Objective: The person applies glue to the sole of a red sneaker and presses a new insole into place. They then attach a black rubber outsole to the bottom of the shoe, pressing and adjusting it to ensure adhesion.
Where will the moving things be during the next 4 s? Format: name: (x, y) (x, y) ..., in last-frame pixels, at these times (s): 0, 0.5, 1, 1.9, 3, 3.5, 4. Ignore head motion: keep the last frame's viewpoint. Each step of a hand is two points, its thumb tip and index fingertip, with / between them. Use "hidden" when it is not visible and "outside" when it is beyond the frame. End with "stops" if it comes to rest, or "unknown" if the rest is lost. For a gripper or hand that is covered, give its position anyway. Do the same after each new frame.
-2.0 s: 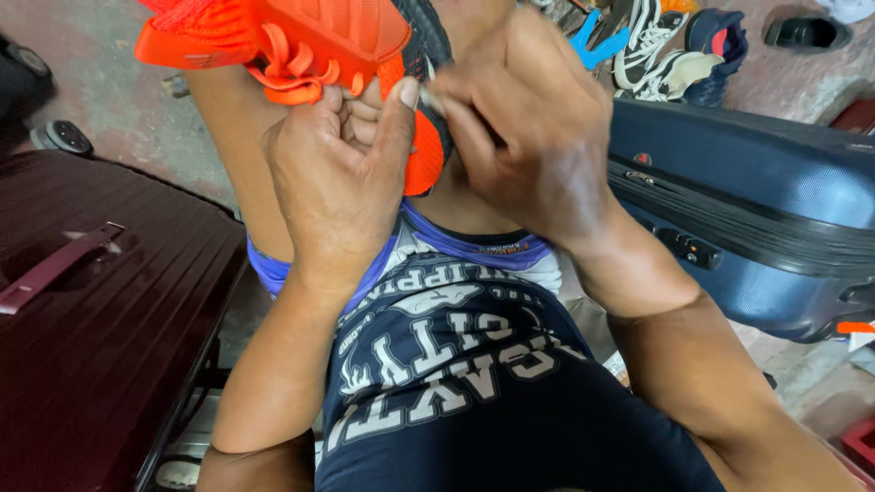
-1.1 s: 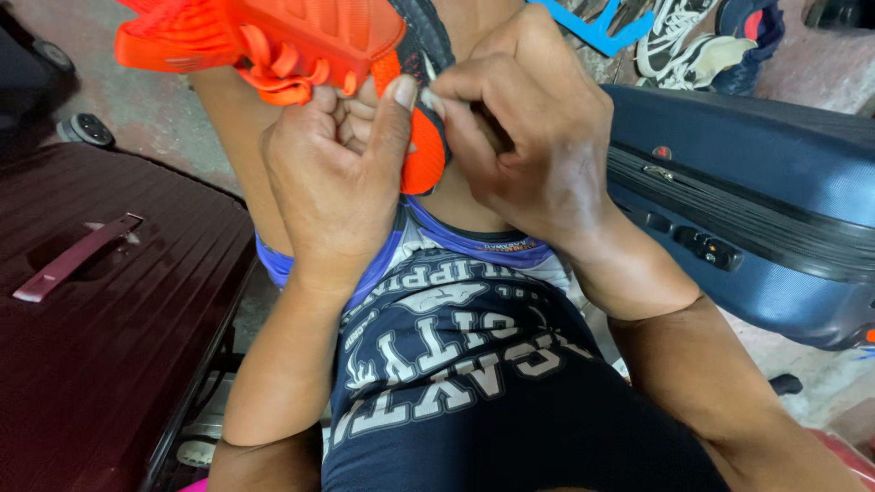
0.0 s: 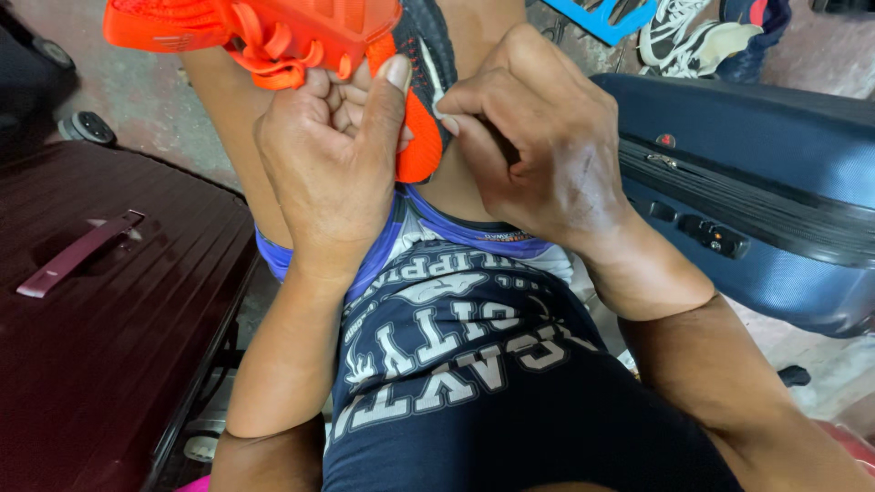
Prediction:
red-orange sneaker with black sole: (325, 34) (331, 30) (339, 33) (328, 35) (329, 40) (321, 31) (222, 2)
small crumpled white glue tube: (442, 112) (427, 62) (433, 81) (432, 101) (435, 111) (434, 111) (571, 29)
left hand: (402, 63)/(390, 96) (411, 65)/(395, 94) (413, 68)/(395, 99) (406, 67)/(388, 93) (407, 75)/(391, 92) (399, 72)/(388, 92) (246, 58)/(283, 37)
right hand: (466, 114)/(459, 111) (451, 72)/(451, 63) (454, 80)/(455, 75) (458, 102)/(445, 83) (457, 105)/(452, 98) (452, 112)/(451, 100) (597, 31)/(611, 20)

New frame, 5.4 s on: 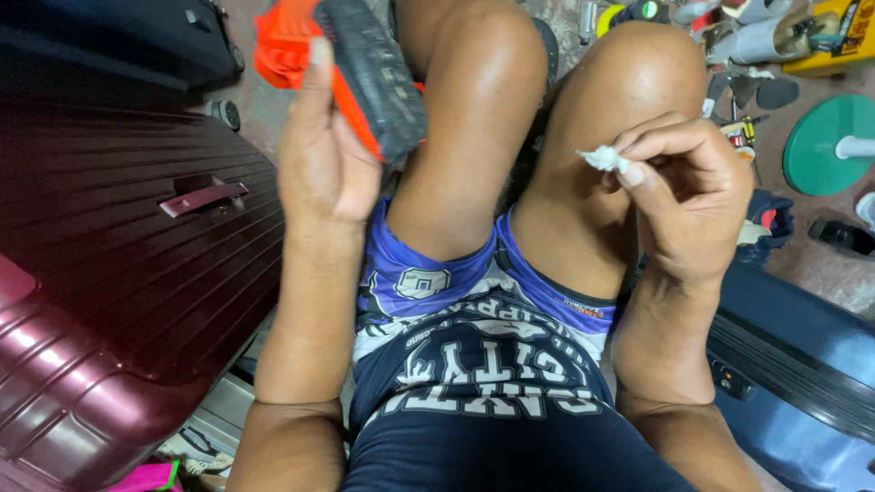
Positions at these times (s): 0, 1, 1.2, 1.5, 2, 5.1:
red-orange sneaker with black sole: (349, 71) (346, 108) (354, 98) (483, 48) stops
small crumpled white glue tube: (604, 160) (652, 158) (644, 159) (634, 161) (620, 164) hidden
left hand: (314, 52)/(341, 20) (367, 114)/(366, 131) (398, 114)/(397, 125) (394, 104)/(395, 111) outside (453, 7)/outside
right hand: (634, 164)/(644, 159) (655, 167)/(654, 159) (616, 176)/(611, 157) (609, 181)/(607, 169) (632, 163)/(632, 161) unknown

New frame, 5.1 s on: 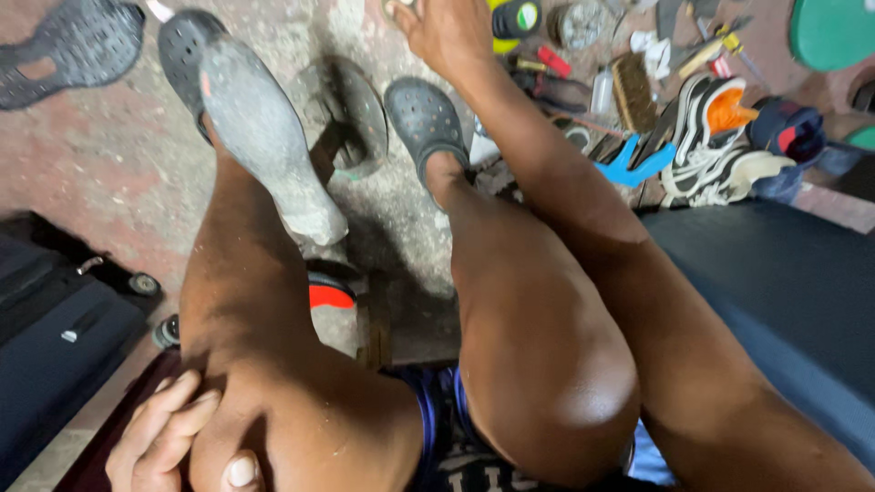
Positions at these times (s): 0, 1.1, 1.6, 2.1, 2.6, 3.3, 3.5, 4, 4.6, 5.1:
red-orange sneaker with tan and black sole: hidden hidden hidden hidden outside outside (402, 463) (404, 447) outside outside
thin wooden stick: hidden hidden hidden hidden outside outside (611, 342) (615, 148) hidden hidden
left hand: (244, 442)/(198, 400) (264, 456)/(221, 402) (266, 458)/(221, 415) outside outside outside/(347, 474) outside/(319, 463) outside/(323, 428) outside/(367, 454) outside

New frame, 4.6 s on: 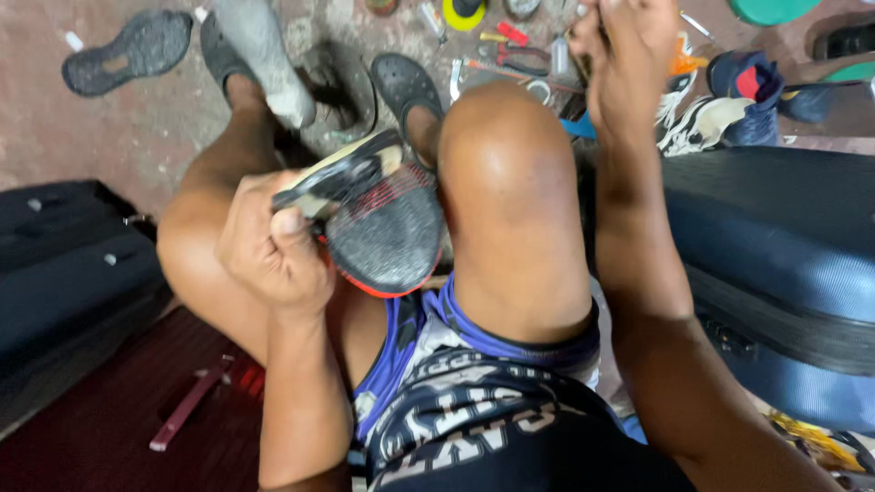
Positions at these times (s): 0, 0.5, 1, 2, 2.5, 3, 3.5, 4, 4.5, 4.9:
red-orange sneaker with tan and black sole: (376, 219) (393, 283) (378, 324) (418, 344) (408, 330) (398, 328) (375, 329) (379, 325) (375, 314) (380, 314)
left hand: (289, 213)/(305, 186) (310, 263)/(327, 230) (328, 290)/(347, 264) (401, 355)/(384, 337) (387, 341)/(373, 326) (356, 336)/(318, 318) (336, 306)/(311, 301) (356, 320)/(324, 286) (354, 302)/(288, 281) (353, 351)/(335, 335)
right hand: (606, 2)/outside (441, 263)/(431, 244) (396, 407)/(397, 319) (433, 350)/(432, 338) (427, 389)/(411, 334) (408, 374)/(411, 330) (370, 383)/(380, 322) (373, 368)/(381, 312) (393, 344)/(383, 312) (428, 291)/(434, 269)

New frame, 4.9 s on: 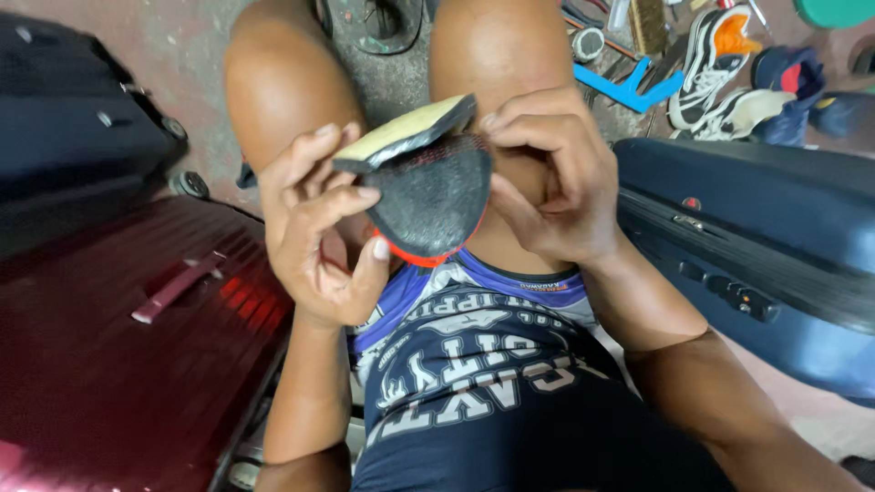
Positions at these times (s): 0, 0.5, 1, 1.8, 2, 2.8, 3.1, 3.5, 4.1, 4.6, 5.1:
red-orange sneaker with tan and black sole: (424, 184) (428, 182) (421, 179) (407, 196) (400, 201) (400, 204) (399, 210) (412, 214) (420, 213) (428, 210) (351, 204)
left hand: (382, 224)/(368, 197) (394, 205)/(370, 197) (415, 245)/(376, 189) (396, 240)/(377, 209) (382, 243)/(365, 208) (386, 233)/(362, 214) (383, 245)/(358, 214) (398, 256)/(367, 226) (409, 252)/(367, 225) (415, 245)/(370, 229) (227, 228)/(209, 192)
right hand: (480, 174)/(502, 135) (484, 145)/(492, 136) (483, 136)/(491, 125) (423, 213)/(446, 168) (425, 222)/(452, 175) (423, 207)/(459, 173) (422, 215)/(457, 178) (442, 219)/(474, 186) (446, 208)/(483, 195) (454, 206)/(489, 194) (427, 220)/(416, 111)

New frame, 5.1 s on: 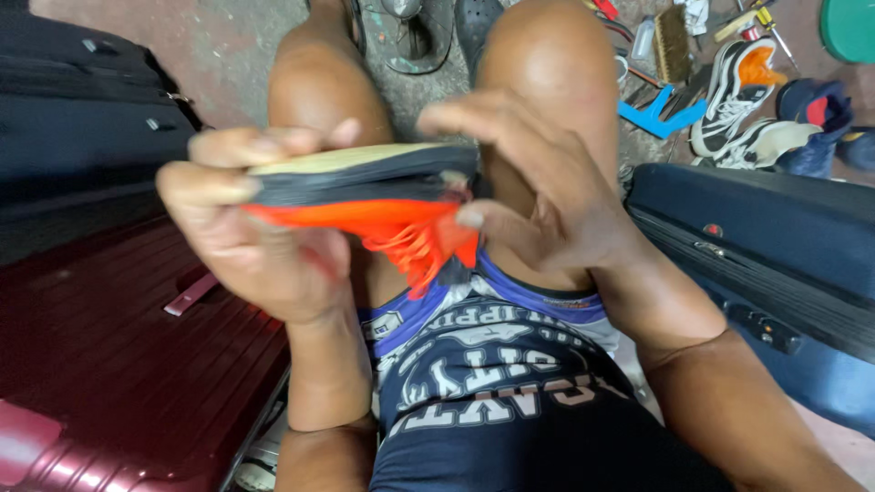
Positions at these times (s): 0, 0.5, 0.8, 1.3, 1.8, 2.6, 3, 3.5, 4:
red-orange sneaker with tan and black sole: (383, 202) (393, 239) (422, 196) (423, 158) (422, 165) (435, 173) (431, 175) (459, 187) (451, 208)
left hand: (271, 218)/(254, 186) (278, 163)/(276, 123) (273, 196)/(313, 172) (409, 186)/(417, 200) (435, 197)/(425, 212) (439, 186)/(430, 197) (439, 195)/(441, 197) (473, 217)/(459, 229) (483, 241)/(478, 232)
right hand: (454, 221)/(447, 119) (489, 260)/(413, 127) (496, 226)/(453, 111) (485, 228)/(472, 85) (486, 213)/(447, 102) (484, 204)/(441, 91) (477, 215)/(434, 98) (506, 166)/(442, 91) (472, 228)/(422, 128)

